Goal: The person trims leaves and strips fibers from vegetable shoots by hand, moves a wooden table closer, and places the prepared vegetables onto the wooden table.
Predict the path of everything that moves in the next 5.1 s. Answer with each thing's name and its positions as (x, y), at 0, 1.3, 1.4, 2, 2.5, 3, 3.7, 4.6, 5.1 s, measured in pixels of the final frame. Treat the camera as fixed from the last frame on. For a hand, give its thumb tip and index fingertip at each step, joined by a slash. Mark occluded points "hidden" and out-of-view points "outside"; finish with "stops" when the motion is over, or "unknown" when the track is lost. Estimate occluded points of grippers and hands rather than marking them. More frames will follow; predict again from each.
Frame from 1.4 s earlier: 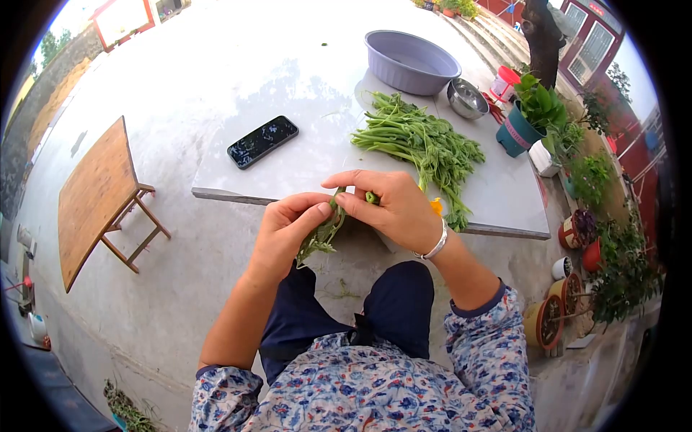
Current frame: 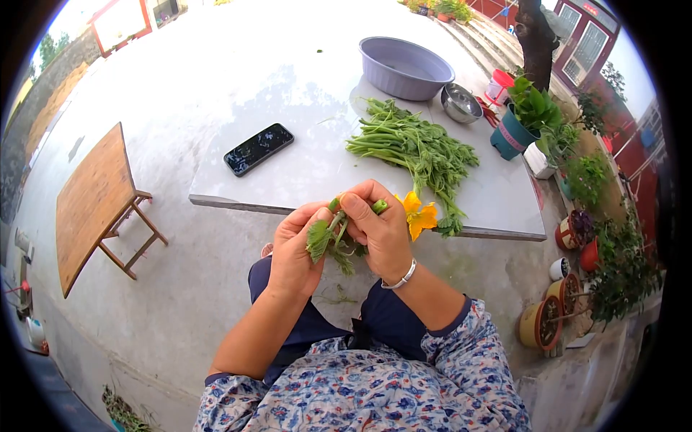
leafy green vegetable shoot pieces: (333, 231) (338, 246) (323, 246) (323, 242) (340, 216) (339, 254) (321, 230) (301, 240) (284, 233)
left hand: (323, 211)/(332, 205) (326, 225)/(329, 229) (306, 218)/(309, 224) (309, 220)/(316, 220) (325, 224)/(324, 218) (295, 202)/(291, 193) (337, 239)/(342, 225) (307, 220)/(309, 219) (285, 215)/(287, 211)
right hand: (348, 197)/(344, 204) (362, 224)/(357, 220) (395, 217)/(385, 212) (410, 168)/(403, 187) (337, 228)/(337, 225) (338, 250)/(340, 252) (335, 218)/(333, 218) (415, 153)/(397, 155) (556, 138)/(543, 135)

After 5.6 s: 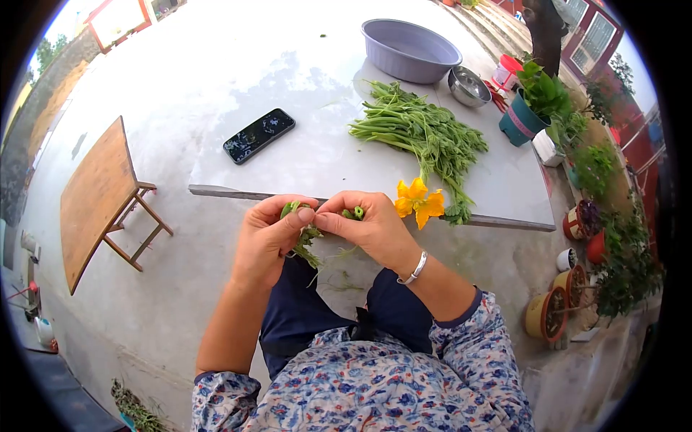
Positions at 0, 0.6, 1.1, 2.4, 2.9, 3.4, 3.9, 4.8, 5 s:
leafy green vegetable shoot pieces: (303, 232) (288, 235) (300, 232) (320, 227) (368, 210) (298, 216) (303, 219) (347, 194) (351, 191)
left hand: (311, 212)/(314, 205) (267, 200)/(276, 191) (280, 196)/(288, 189) (314, 211)/(320, 212) (327, 222)/(325, 213) (276, 182)/(286, 185) (287, 187)/(308, 185) (317, 209)/(318, 205) (318, 206)/(323, 203)
right hand: (320, 221)/(318, 218) (359, 252)/(363, 250) (322, 252)/(315, 245) (365, 195)/(369, 213) (345, 201)/(339, 205) (346, 252)/(354, 251) (353, 221)/(352, 216) (329, 197)/(329, 199) (330, 193)/(329, 198)

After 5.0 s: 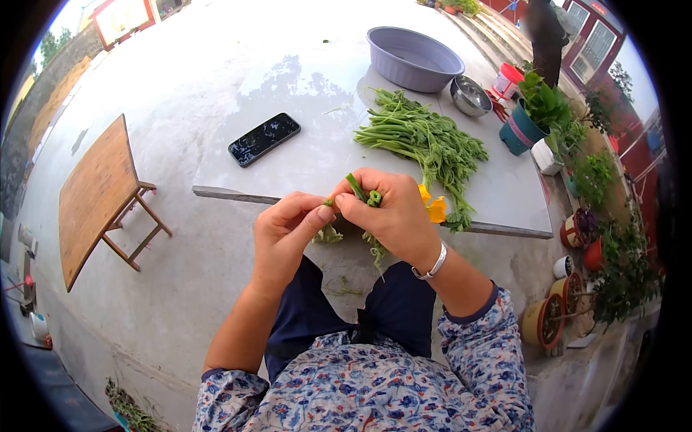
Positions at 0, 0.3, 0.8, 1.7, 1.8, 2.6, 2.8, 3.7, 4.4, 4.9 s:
leafy green vegetable shoot pieces: (361, 197) (334, 240) (327, 221) (351, 200) (352, 201) (349, 209) (348, 208) (413, 207) (390, 212) (378, 215)
left hand: (329, 210)/(333, 207) (328, 211)/(338, 212) (318, 215)/(323, 218) (331, 216)/(327, 209) (331, 216)/(327, 211) (326, 223)/(326, 218) (322, 221)/(321, 215) (297, 223)/(304, 221) (361, 247)/(358, 236) (344, 247)/(348, 242)
right hand: (341, 198)/(339, 202) (334, 202)/(335, 204) (353, 203)/(344, 184) (341, 208)/(343, 214) (343, 206)/(344, 211) (340, 215)/(342, 223) (340, 213)/(335, 218) (431, 170)/(411, 173) (384, 216)/(377, 206) (369, 217)/(361, 207)

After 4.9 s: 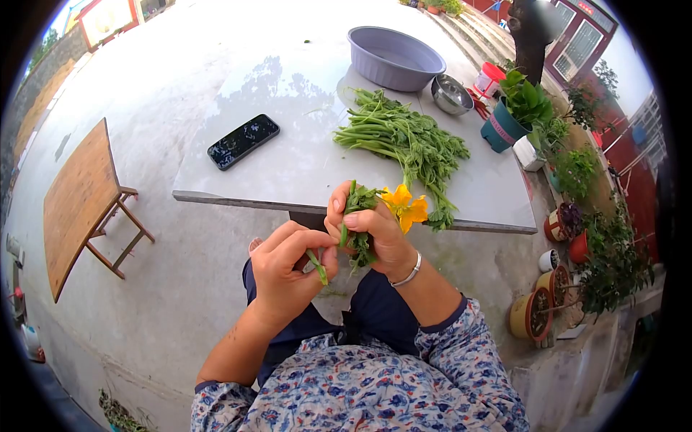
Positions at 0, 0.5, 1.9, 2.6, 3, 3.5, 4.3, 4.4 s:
leafy green vegetable shoot pieces: (358, 216) (346, 227) (349, 222) (365, 237) (348, 201) (347, 203) (336, 208) (335, 204)
left hand: (324, 249)/(328, 245) (311, 237)/(308, 236) (314, 236)/(314, 225) (264, 198)/(279, 188) (301, 216)/(303, 199) (313, 229)/(308, 222) (307, 228)/(306, 222) (308, 226)/(303, 219)
right hand: (349, 219)/(341, 208) (346, 240)/(306, 210) (325, 227)/(321, 234) (348, 241)/(347, 237) (319, 208)/(310, 206) (320, 219)/(319, 216) (322, 221)/(328, 213) (320, 218)/(325, 215)

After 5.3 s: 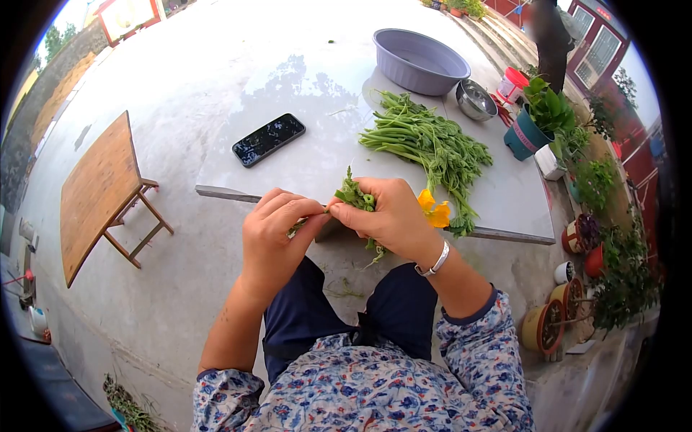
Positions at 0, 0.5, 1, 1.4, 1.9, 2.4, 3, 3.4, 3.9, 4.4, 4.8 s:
leafy green vegetable shoot pieces: (355, 197) (353, 192) (352, 189) (348, 165) (351, 140) (262, 217) (233, 244) (277, 196) (315, 190) (286, 187) (287, 184)
black smartphone: (268, 140) (268, 140) (268, 140) (268, 140) (268, 140) (268, 140) (268, 140) (268, 140) (286, 128) (284, 136) (284, 136)
left hand: (322, 217)/(318, 211) (298, 187)/(301, 184) (321, 204)/(327, 199) (309, 211)/(318, 217) (224, 233)/(223, 241) (218, 240)/(221, 218) (228, 269)/(244, 242) (239, 178)/(214, 150) (283, 151)/(259, 124) (138, 196)/(141, 201) (126, 184)/(129, 188)
right hand: (335, 208)/(341, 213) (333, 201)/(331, 205) (330, 186)/(327, 189) (337, 136)/(334, 153) (347, 79)/(351, 102) (219, 184)/(243, 190) (206, 240)/(228, 254) (248, 197)/(265, 207) (289, 194)/(305, 203) (267, 180)/(280, 186) (273, 183)/(288, 186)

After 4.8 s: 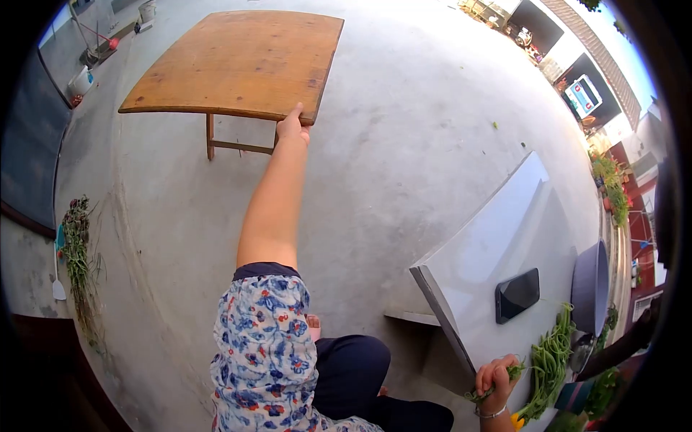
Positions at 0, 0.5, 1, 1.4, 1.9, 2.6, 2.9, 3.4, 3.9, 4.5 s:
leafy green vegetable shoot pieces: (504, 377) (503, 380) (507, 380) (497, 391) (284, 339) (291, 321) stops
wooden folding table: (244, 63) (259, 90) (276, 189) (273, 248) (257, 261) (319, 258) stops
shoot with yellow flower: (518, 420) (518, 420) (518, 420) (518, 420) (518, 420) (518, 420) (518, 420) (503, 419) (542, 411) outside
left hand: (298, 100)/(294, 103) (262, 184)/(259, 179) (281, 364)/(281, 348) (283, 414)/(289, 401) (282, 419)/(294, 424) (302, 361)/(307, 338) (423, 408)/(429, 400) (502, 424)/(508, 419) (525, 407)/(537, 398) (566, 406)/(567, 398)
right hand: (499, 366)/(498, 373) (499, 367)/(498, 376) (504, 367)/(500, 377) (506, 374)/(494, 385) (302, 322)/(291, 324) outside/(424, 417) (536, 408)/(537, 403) (541, 390)/(543, 388) (572, 397)/(577, 389) (578, 421)/(581, 409)

